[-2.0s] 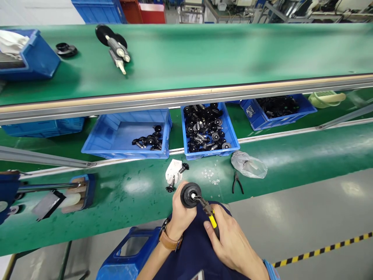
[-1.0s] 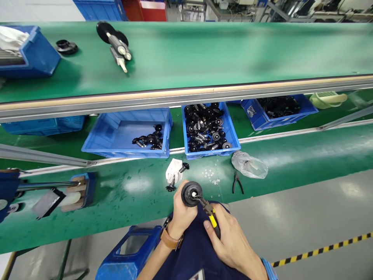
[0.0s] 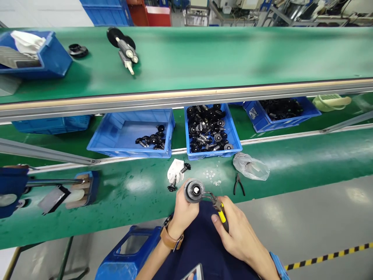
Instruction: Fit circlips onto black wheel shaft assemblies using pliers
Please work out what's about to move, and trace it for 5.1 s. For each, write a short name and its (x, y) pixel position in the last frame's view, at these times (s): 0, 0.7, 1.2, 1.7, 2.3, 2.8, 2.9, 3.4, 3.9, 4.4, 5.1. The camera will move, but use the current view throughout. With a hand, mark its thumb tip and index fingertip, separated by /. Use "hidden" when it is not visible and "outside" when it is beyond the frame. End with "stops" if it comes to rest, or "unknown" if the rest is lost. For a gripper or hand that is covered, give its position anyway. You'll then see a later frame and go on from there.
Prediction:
yellow-handled pliers: (219, 208) (222, 210) (223, 208) (216, 205) (221, 199) (227, 201) (227, 202) (225, 202) (215, 202) (219, 197) (220, 199)
left hand: (197, 192)/(201, 189) (195, 194)/(201, 190) (193, 192)/(200, 188) (191, 191)/(197, 188) (193, 194)/(199, 192) (196, 194)/(199, 191) (197, 195)/(199, 191) (194, 195)/(198, 190) (193, 189)/(194, 188) (194, 192)/(197, 187) (194, 191)/(198, 187)
right hand: (215, 214)/(212, 205) (217, 213)/(215, 209) (222, 218)/(217, 209) (220, 218)/(216, 210) (224, 215)/(220, 209) (222, 219)/(218, 210) (223, 219)/(218, 211) (224, 221)/(220, 211) (219, 221)/(214, 211) (221, 213)/(218, 208) (224, 218)/(219, 208)

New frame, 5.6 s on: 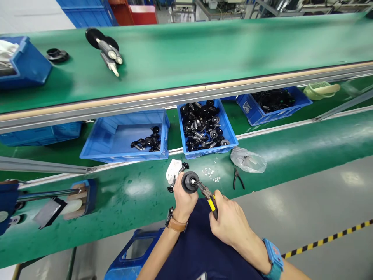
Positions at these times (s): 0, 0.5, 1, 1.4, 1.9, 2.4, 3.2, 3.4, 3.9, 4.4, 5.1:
black wheel shaft assembly: (191, 182) (192, 175) (192, 184) (193, 187) (194, 190) (188, 188) stops
yellow-handled pliers: (209, 197) (205, 188) (228, 177) (224, 175) stops
black-handled pliers: (237, 177) (237, 177) (237, 177) (237, 176) (237, 179) (237, 188) (211, 195) (211, 195) (210, 195) (208, 198) (207, 196)
left hand: (191, 185)/(194, 180) (198, 176)/(197, 172) (203, 186)/(199, 181) (204, 190)/(201, 186) (201, 191)/(202, 189) (195, 188)/(196, 183) (193, 190)/(195, 184) (194, 191)/(195, 185) (194, 192)/(196, 186) (190, 192)/(194, 187) (192, 190)/(194, 185)
right hand: (217, 212)/(214, 201) (210, 203)/(210, 201) (223, 181)/(231, 180) (235, 183)/(241, 181) (232, 177)/(232, 180) (221, 196)/(218, 189) (224, 202)/(214, 190) (225, 202)/(215, 190) (226, 201)/(215, 192) (228, 205)/(216, 195) (223, 203)/(213, 193)

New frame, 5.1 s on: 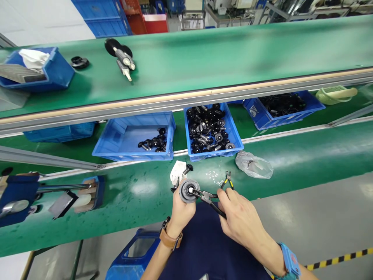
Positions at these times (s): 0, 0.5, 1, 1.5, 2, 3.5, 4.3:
black wheel shaft assembly: (189, 191) (190, 190) (194, 194) (196, 195) (196, 194) hidden hidden
black-handled pliers: (209, 198) (239, 180) (243, 183) (244, 182) hidden (240, 181) (240, 181)
left hand: (195, 191)/(197, 187) (201, 193)/(198, 188) (208, 199)/(205, 198) (210, 201)/(206, 199) (209, 199)/(206, 197) (178, 175)/(176, 174) (205, 150)/(206, 149)
right hand: (225, 207)/(216, 196) (234, 183)/(240, 182) (239, 186)/(244, 186) (240, 184)/(245, 185) unknown

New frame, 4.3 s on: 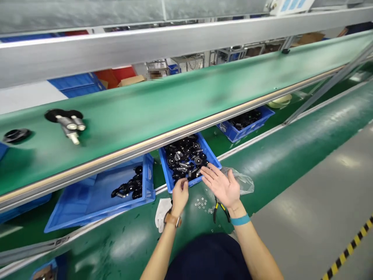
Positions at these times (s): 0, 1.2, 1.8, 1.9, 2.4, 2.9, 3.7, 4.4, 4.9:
black wheel shaft assembly: hidden hidden (198, 248) (198, 249) (189, 239) (167, 236) (165, 234) (168, 235) (171, 234)
black-handled pliers: (231, 202) (231, 202) (231, 202) (231, 202) (231, 202) (231, 201) (214, 205) (209, 207) (207, 207)
right hand: (231, 166)/(209, 163) (210, 198)/(208, 188) (200, 277)/(188, 233) (200, 278)/(189, 233) (205, 230)/(201, 214) (229, 207)/(234, 203) (210, 208)/(213, 205) (210, 213)/(213, 208) (208, 213)/(211, 209)

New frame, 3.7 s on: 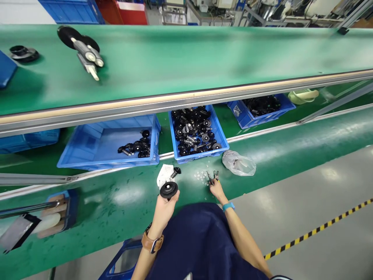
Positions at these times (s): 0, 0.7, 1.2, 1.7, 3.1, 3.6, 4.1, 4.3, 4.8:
black wheel shaft assembly: (168, 190) (172, 191) (174, 191) (179, 190) stops
black-handled pliers: (210, 179) (206, 180) (204, 180) hidden (204, 204) (206, 197) stops
left hand: (180, 190)/(175, 197) (184, 191)/(179, 198) (186, 192)/(181, 198) (188, 193)/(184, 199) (193, 191)/(185, 201) (192, 194)/(180, 206) (192, 195)/(180, 207) (192, 195)/(181, 207) (194, 197)/(183, 205)

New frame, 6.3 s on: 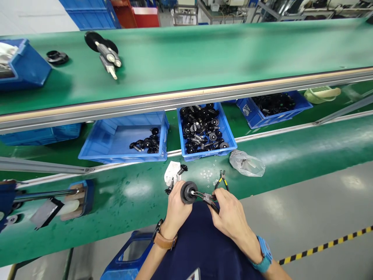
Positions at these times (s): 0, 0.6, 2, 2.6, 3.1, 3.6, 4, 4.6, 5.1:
black wheel shaft assembly: (189, 192) (189, 192) (188, 191) (191, 191) (188, 191) (190, 193) (186, 192) (189, 200) (186, 199)
left hand: (188, 191)/(195, 191) (188, 192)/(195, 191) (187, 191)/(193, 187) (191, 193)/(197, 189) (188, 191)/(193, 186) (188, 192)/(195, 190) (187, 192)/(192, 188) (197, 202)/(194, 203) (196, 190)/(191, 199)

